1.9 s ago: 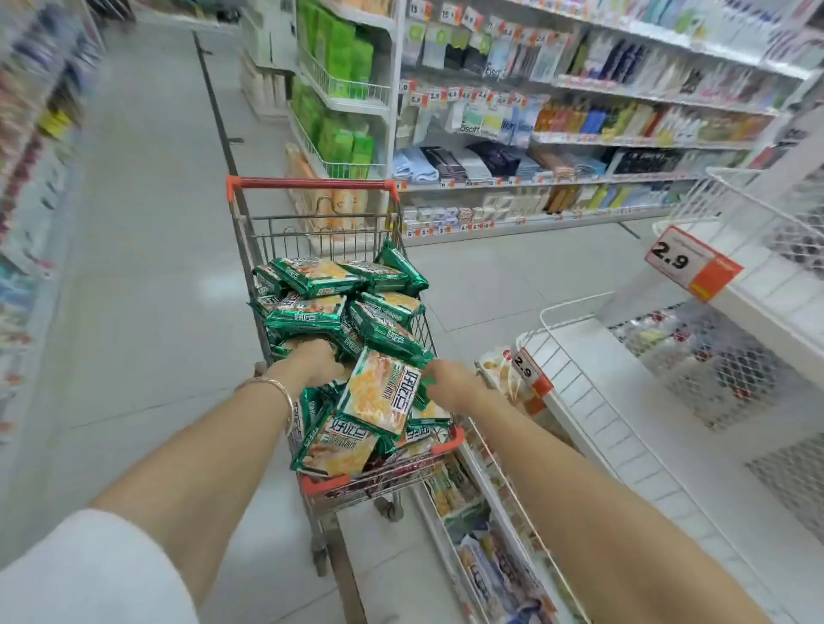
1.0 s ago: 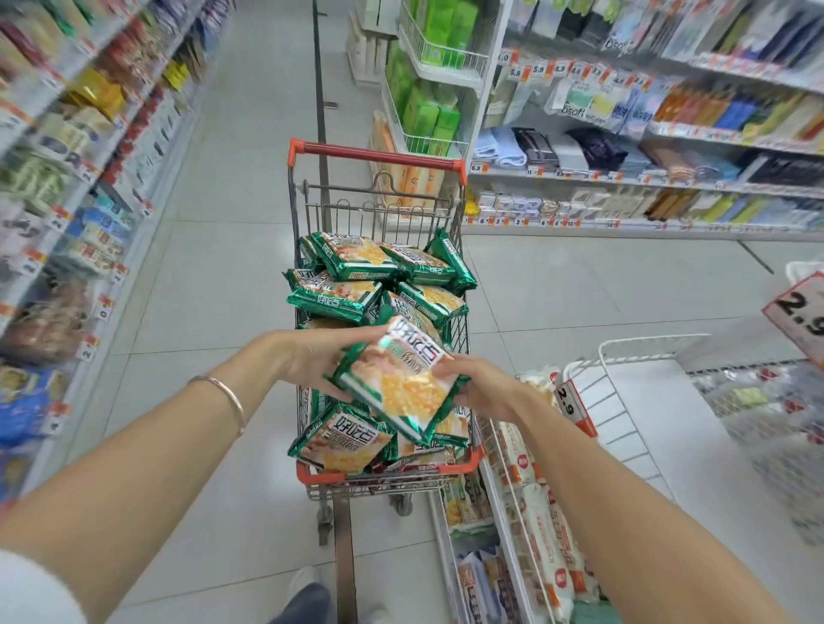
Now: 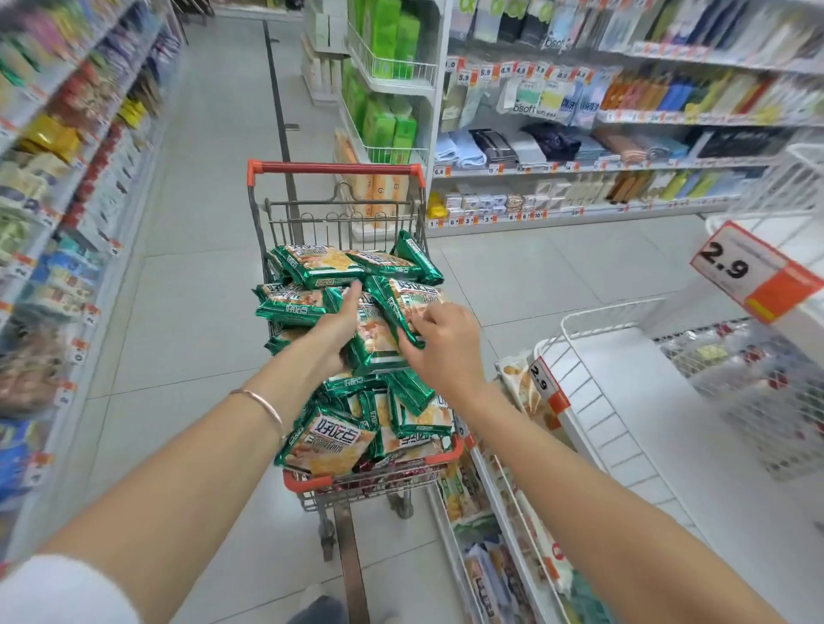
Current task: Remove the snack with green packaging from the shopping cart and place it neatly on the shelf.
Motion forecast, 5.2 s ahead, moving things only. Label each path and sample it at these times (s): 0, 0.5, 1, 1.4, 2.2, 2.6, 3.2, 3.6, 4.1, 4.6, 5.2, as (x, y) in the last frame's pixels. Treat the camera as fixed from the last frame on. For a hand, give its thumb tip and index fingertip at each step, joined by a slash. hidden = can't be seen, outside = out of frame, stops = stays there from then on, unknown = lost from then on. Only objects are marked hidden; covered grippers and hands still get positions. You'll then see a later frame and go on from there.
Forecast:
green biscuit packet: (369, 337) (422, 329) (633, 314) (709, 349) (708, 333) (720, 341) (705, 331) stops
green biscuit packet: (409, 306) (471, 336) (670, 351) (670, 370) (668, 360) (667, 358) (661, 354) stops
green biscuit packet: (409, 389) (409, 389) (409, 389) (409, 389) (409, 389) (409, 389) (409, 389) (409, 389) (432, 347) (383, 345) (366, 332)
left hand: (366, 280)/(360, 327) (458, 312)/(458, 337) (677, 337)/(661, 345) (659, 366)/(683, 310) (641, 367)/(704, 315) (635, 362)/(702, 315) (502, 338)/(515, 297) (400, 338)/(399, 298) (338, 355)/(328, 327) (376, 344)/(362, 347) (355, 333)/(349, 338)
right hand: (401, 331)/(415, 330) (496, 311)/(538, 297) (690, 340)/(689, 360) (669, 383)/(690, 365) (652, 384)/(693, 341) (658, 385)/(680, 349) (550, 382)/(557, 345) (459, 398)/(464, 370) (435, 365)/(440, 349) (444, 350)/(447, 340) (378, 383)/(372, 368)

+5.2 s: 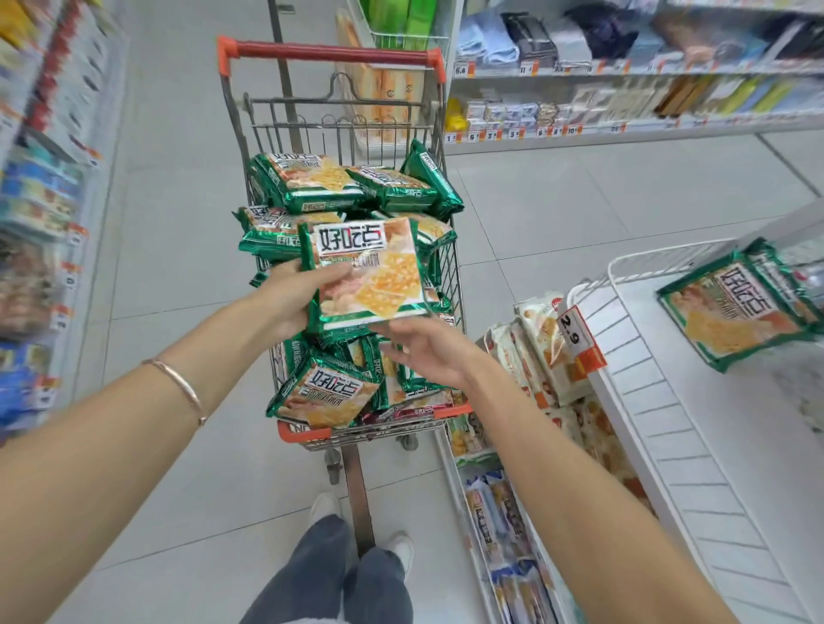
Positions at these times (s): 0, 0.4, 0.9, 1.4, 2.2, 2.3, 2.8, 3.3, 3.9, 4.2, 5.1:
green biscuit packet: (727, 309) (727, 309) (727, 309) (727, 309) (727, 309) (727, 309) (727, 309) (769, 283) (754, 271) (746, 268) (751, 278)
green biscuit packet: (367, 273) (325, 268) (351, 240) (520, 236) (773, 328) (772, 331) (753, 309) (744, 287) (733, 281) (726, 280) (733, 288)
green biscuit packet: (324, 392) (319, 396) (456, 284) (558, 274) (706, 351) (704, 352) (689, 325) (673, 313) (672, 311) (666, 313) (684, 300)
left hand: (354, 274)/(348, 278) (312, 253)/(314, 264) (320, 159)/(320, 205) (566, 252)/(540, 277) (687, 346)/(777, 286) (673, 343)/(773, 294) (673, 330)/(769, 269) (651, 316)/(759, 264) (659, 308)/(733, 244) (658, 308)/(732, 244) (358, 352)/(356, 309)
right hand: (381, 334)/(376, 315) (348, 394)/(351, 362) (486, 269)/(478, 263) (597, 246)/(577, 263) (692, 368)/(764, 350) (685, 370)/(750, 349) (705, 324)/outside (662, 340)/(730, 286) (745, 296)/(808, 278) (726, 305)/(764, 284) (448, 371)/(463, 341)

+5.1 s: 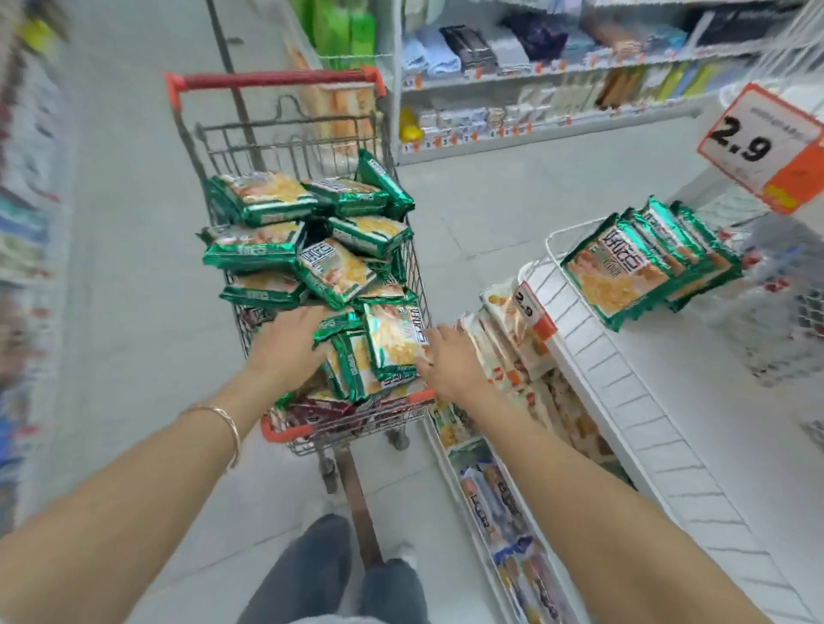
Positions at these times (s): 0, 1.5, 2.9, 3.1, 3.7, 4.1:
green biscuit packet: (335, 272) (269, 346) (677, 262) (646, 273) (616, 270) (612, 267)
green biscuit packet: (395, 337) (358, 281) (633, 284) (602, 306) (584, 301) (578, 295)
left hand: (326, 345)/(321, 307) (262, 326)/(269, 327) (630, 273)/(651, 196) (589, 291)/(645, 235) (587, 279)/(621, 230) (587, 278)/(630, 221)
right hand: (415, 355)/(427, 327) (369, 291)/(373, 270) (616, 298)/(671, 285) (591, 309)/(647, 300) (639, 299)/(619, 299) (639, 285)/(647, 297)

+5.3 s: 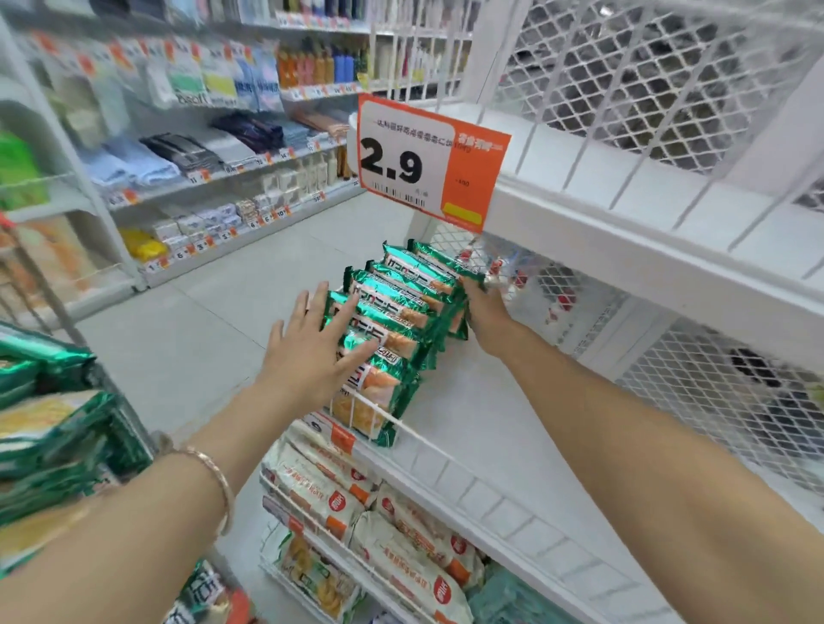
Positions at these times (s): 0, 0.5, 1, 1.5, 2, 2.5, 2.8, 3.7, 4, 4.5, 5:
green biscuit packet: outside outside outside outside outside outside outside outside (260, 364) (564, 360) (538, 315)
green biscuit packet: outside outside outside outside outside outside outside (106, 487) (361, 336) (534, 400) (499, 350)
left hand: (375, 341)/(357, 289) (351, 339)/(348, 299) (233, 451)/(204, 406) outside outside outside outside outside (307, 233)/(347, 331) (522, 406)/(517, 326) (466, 353)/(507, 272)
right hand: (460, 283)/(468, 295) (381, 345)/(385, 304) (327, 431)/(318, 401) outside/(16, 567) outside (106, 604)/(95, 580) outside/(34, 592) (56, 466)/(139, 452) (380, 321)/(359, 348) (532, 430)/(563, 385) (501, 360)/(548, 331)

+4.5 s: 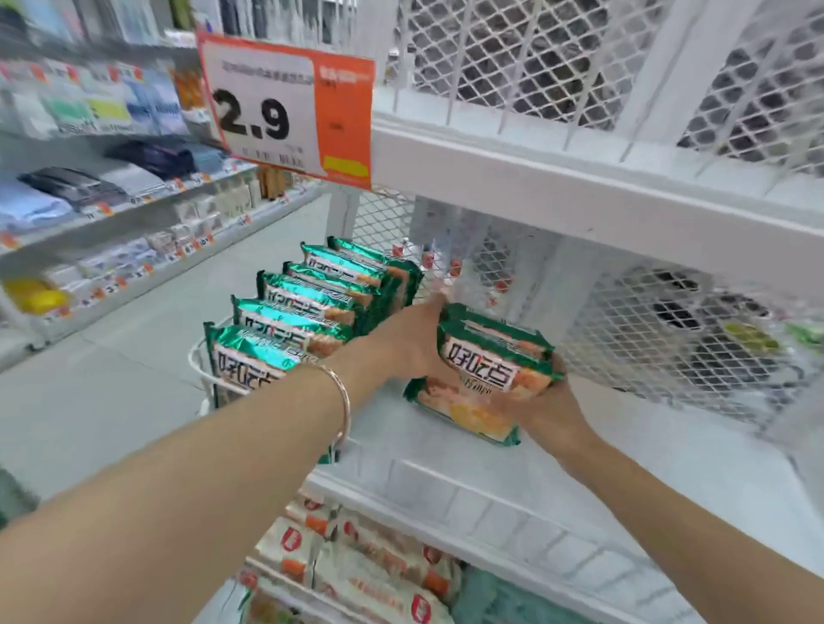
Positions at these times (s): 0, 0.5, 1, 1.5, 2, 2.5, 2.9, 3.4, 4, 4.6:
green biscuit packet: (500, 333) (469, 295) (464, 290) (471, 292) (467, 298) stops
green biscuit packet: (479, 382) (437, 339) (429, 340) (429, 339) (437, 334) stops
left hand: (466, 389)/(450, 308) (405, 347)/(434, 257) (405, 355)/(435, 260) (404, 355)/(433, 261) (124, 398)/(104, 345) outside unknown
right hand: (481, 412)/(505, 361) (440, 348)/(483, 310) (433, 371)/(473, 292) (434, 374)/(435, 320) (262, 429)/(270, 371) outside outside outside outside outside

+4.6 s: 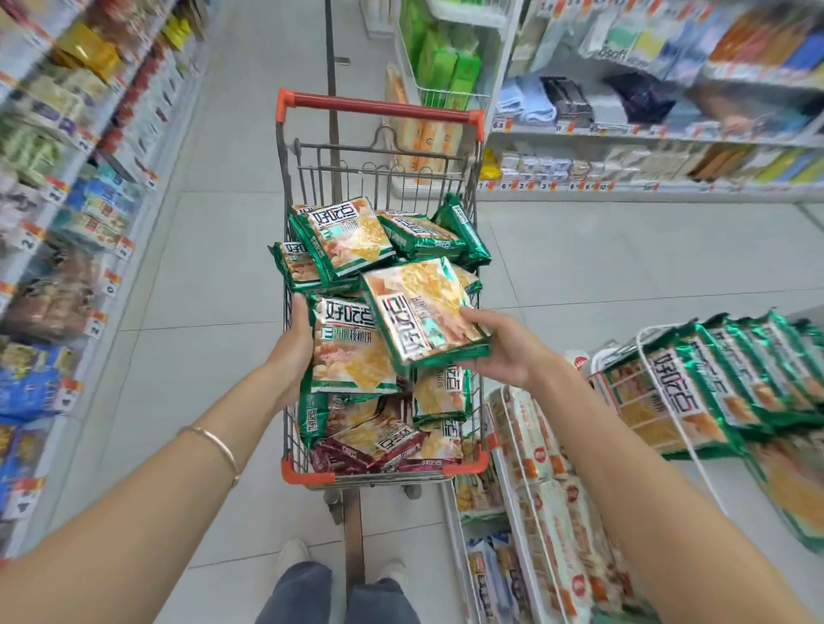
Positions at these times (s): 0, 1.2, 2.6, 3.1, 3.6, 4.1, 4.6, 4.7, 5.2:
green biscuit packet: (350, 345) outside outside outside hidden hidden hidden hidden hidden
green biscuit packet: (422, 313) outside (802, 491) (748, 481) stops
green biscuit packet: (428, 337) (428, 337) (428, 337) (428, 337) (421, 333) (403, 332) (359, 349) (341, 351) (338, 352)
green biscuit packet: (442, 392) (442, 392) (442, 392) (442, 392) (442, 392) (442, 392) (442, 392) (442, 392) (437, 374)
left hand: (297, 287)/(330, 326) outside (783, 429)/outside (417, 354)/(429, 322) (332, 360)/(332, 333) (332, 333)/(330, 325) (355, 360)/(350, 346) (332, 363)/(332, 353) (321, 309)/(316, 337)
right hand: (453, 319)/(444, 324) outside (818, 493)/outside (518, 385)/(524, 379) (441, 373)/(439, 349) (415, 368)/(420, 337) (471, 356)/(466, 325) (455, 355)/(468, 330) (458, 384)/(455, 345)

